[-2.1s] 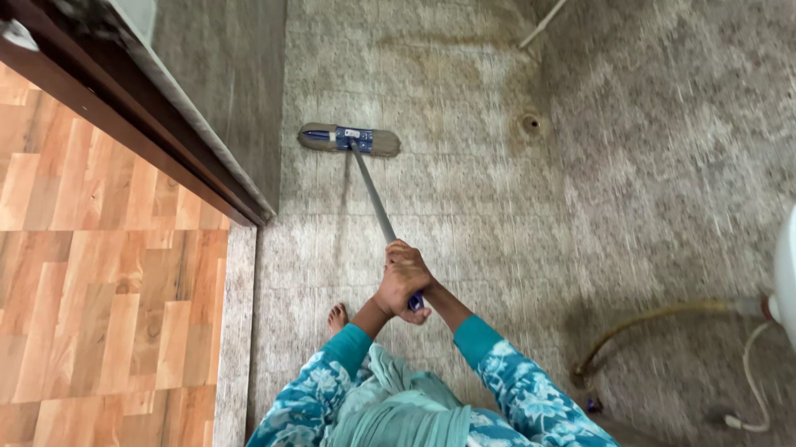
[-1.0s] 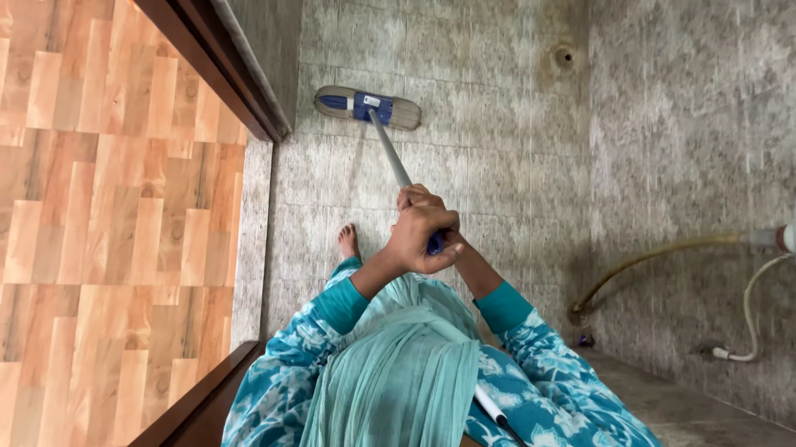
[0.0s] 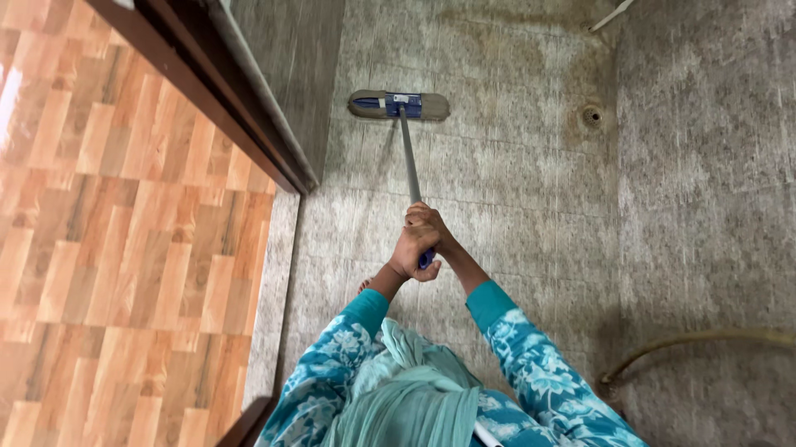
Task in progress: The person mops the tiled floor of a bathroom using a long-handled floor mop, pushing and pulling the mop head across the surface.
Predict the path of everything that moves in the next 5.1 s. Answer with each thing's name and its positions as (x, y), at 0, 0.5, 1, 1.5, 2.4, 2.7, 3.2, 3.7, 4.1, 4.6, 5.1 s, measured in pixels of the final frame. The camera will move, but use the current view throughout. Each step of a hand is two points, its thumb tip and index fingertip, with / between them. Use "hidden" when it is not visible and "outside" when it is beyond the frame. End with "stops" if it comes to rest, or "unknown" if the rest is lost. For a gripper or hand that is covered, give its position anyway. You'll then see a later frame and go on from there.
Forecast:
blue and grey long-handled flat mop: (409, 158) (415, 166) (412, 212) (415, 201) (409, 171) (406, 220) (404, 237) (412, 131) (412, 163) (407, 224) (414, 158)
left hand: (440, 264)/(433, 249) (437, 271)/(432, 262) (467, 318)/(454, 300) (475, 304)/(465, 294) (439, 266)/(428, 265) (446, 341)/(431, 330) (421, 398)/(423, 360) (428, 209)/(423, 200) (438, 260)/(431, 246) (449, 357)/(439, 329) (435, 277)/(431, 259)
right hand: (405, 231)/(412, 225) (404, 237)/(410, 232) (416, 267)/(416, 255) (426, 242)/(427, 246) (395, 238)/(409, 235) (399, 290)/(405, 282) (396, 309)/(398, 306) (405, 199)/(409, 186) (403, 231)/(410, 223) (397, 291)/(409, 283) (403, 234)/(405, 229)

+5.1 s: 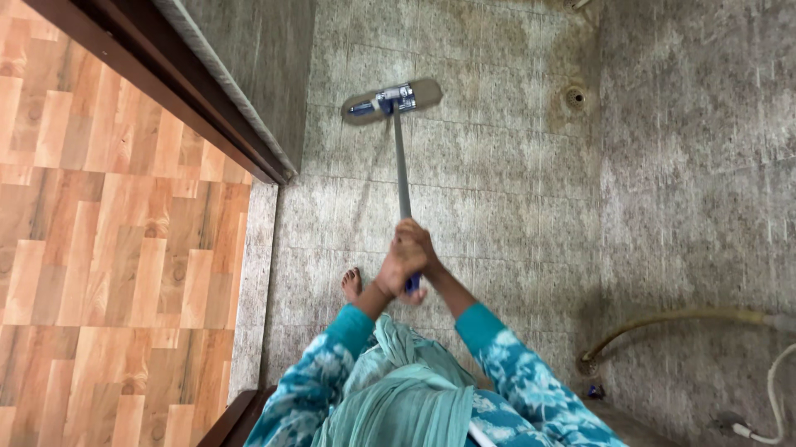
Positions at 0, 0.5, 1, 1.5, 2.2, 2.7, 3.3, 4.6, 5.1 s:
blue and grey long-handled flat mop: (400, 161) (402, 138) (405, 206) (407, 215) (409, 159) (401, 229) (403, 211) (397, 264) (408, 192)
left hand: (425, 288)/(421, 268) (429, 238)/(425, 224) (446, 321)/(435, 299) (449, 360)/(447, 326) (440, 282)/(438, 262) (451, 359)/(444, 334) (441, 365)/(440, 336) (455, 413)/(444, 381) (452, 330)/(445, 303)
right hand: (392, 238)/(394, 232) (394, 204)/(398, 201) (420, 274)/(404, 260) (403, 270)/(413, 280) (404, 230)/(414, 230) (402, 284)/(414, 284) (405, 287)/(415, 294) (399, 317)/(411, 326) (403, 247)/(415, 258)

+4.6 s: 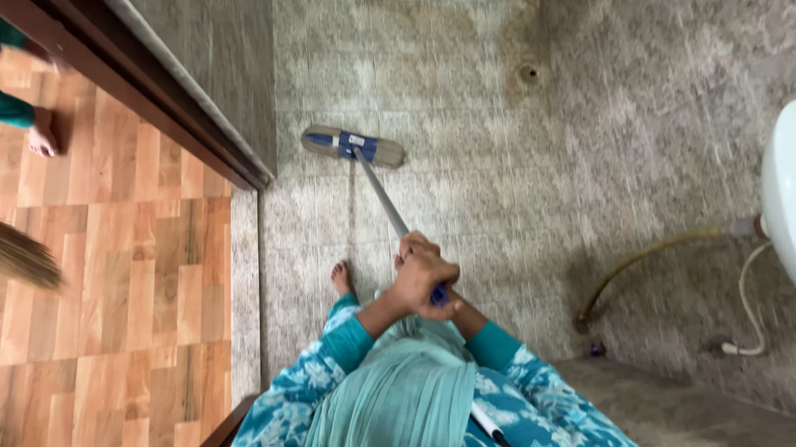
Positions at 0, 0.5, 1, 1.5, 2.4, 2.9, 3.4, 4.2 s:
blue and grey long-handled flat mop: (382, 195) (382, 134) (373, 112) (365, 186) (367, 82) (370, 106) (375, 159) (374, 77)
left hand: (455, 309)/(441, 287) (442, 243)/(433, 225) (419, 205)/(412, 193) (426, 295)/(415, 275) (412, 166)/(403, 155) (410, 203)/(405, 189) (438, 265)/(431, 242) (416, 176)/(410, 161)
right hand: (394, 254)/(407, 260) (389, 196)/(402, 204) (375, 177)/(380, 174) (369, 248)/(375, 241) (372, 154)/(375, 145) (375, 185)/(380, 178) (387, 232)/(391, 222) (379, 157)/(385, 154)

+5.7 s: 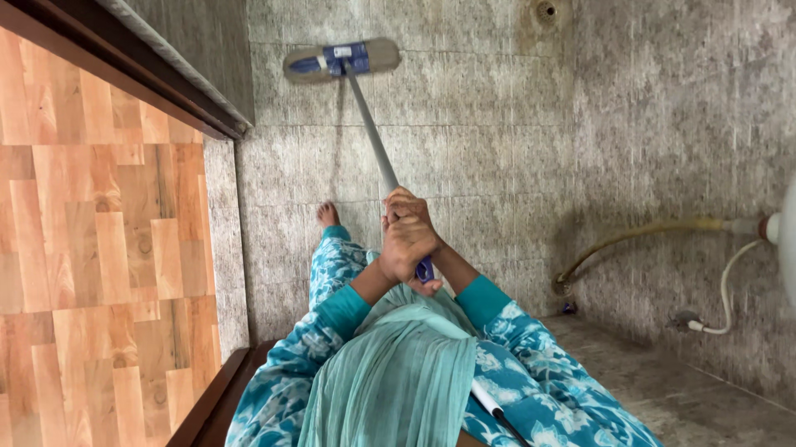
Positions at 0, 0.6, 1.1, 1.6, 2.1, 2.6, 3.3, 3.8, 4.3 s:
blue and grey long-handled flat mop: (372, 130) (357, 49) outside outside outside (365, 15) (366, 36) (381, 55) outside
left hand: (442, 284)/(430, 254) (403, 195)/(399, 166) (409, 100)/(403, 78) (396, 1)/outside (407, 31)/(400, 13) (435, 118)/(426, 97) (441, 178)/(429, 142) (397, 39)/(385, 25) (404, 75)/(396, 63)
right hand: (383, 215)/(392, 217) (366, 150)/(371, 146) (360, 64)/(370, 64) outside (356, 13)/(360, 9) (378, 94)/(386, 92) (377, 116)/(390, 119) (344, 15)/(352, 18) (357, 34)/(361, 40)

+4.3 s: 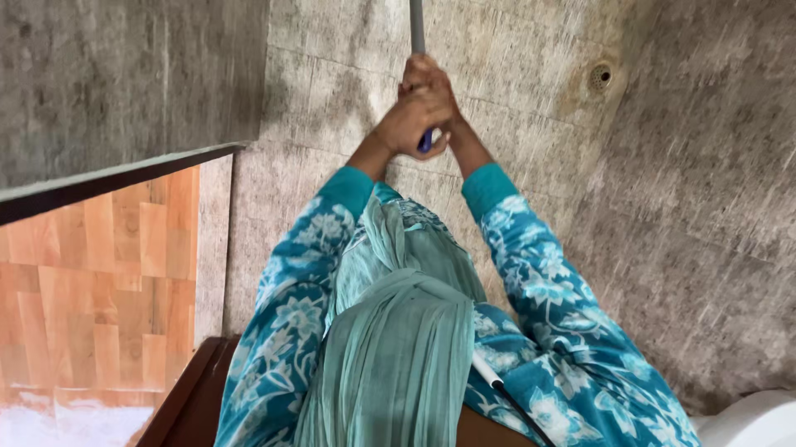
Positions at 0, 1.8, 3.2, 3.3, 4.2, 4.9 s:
blue and grey long-handled flat mop: (417, 27) (427, 71) (396, 174) (397, 166) (390, 123) (413, 206)
left hand: (444, 140)/(440, 126) (445, 56)/(436, 49) (472, 325)/(459, 292) (463, 325)/(458, 285) (379, 268)/(387, 229) (389, 391)/(386, 352)
right hand: (409, 72)/(411, 79) (397, 26)/(412, 32) (407, 213)/(429, 230) (403, 208)/(424, 226) (354, 151)/(375, 157) (376, 239)/(389, 251)

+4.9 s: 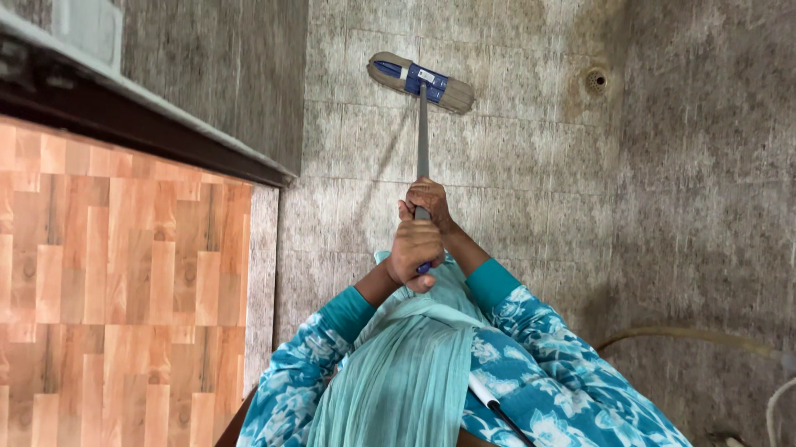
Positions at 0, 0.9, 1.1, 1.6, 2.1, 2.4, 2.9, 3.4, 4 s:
blue and grey long-handled flat mop: (423, 139) (446, 40) (438, 43) (436, 78) (435, 160) (449, 174) (477, 118) (484, 74) (472, 131)
left hand: (434, 278)/(426, 263) (473, 108)/(462, 109) (447, 107)/(437, 115) (432, 153)/(424, 159) (416, 245)/(410, 243) (448, 274)/(438, 275) (494, 203)/(482, 203) (465, 140)/(462, 135) (446, 215)/(438, 213)
right hand: (401, 202)/(414, 208) (426, 94)/(436, 99) (414, 100)/(424, 104) (413, 130)/(415, 138) (389, 208)/(403, 207) (411, 222)/(423, 225) (446, 165)/(457, 173) (455, 127)/(452, 132) (413, 184)/(425, 185)

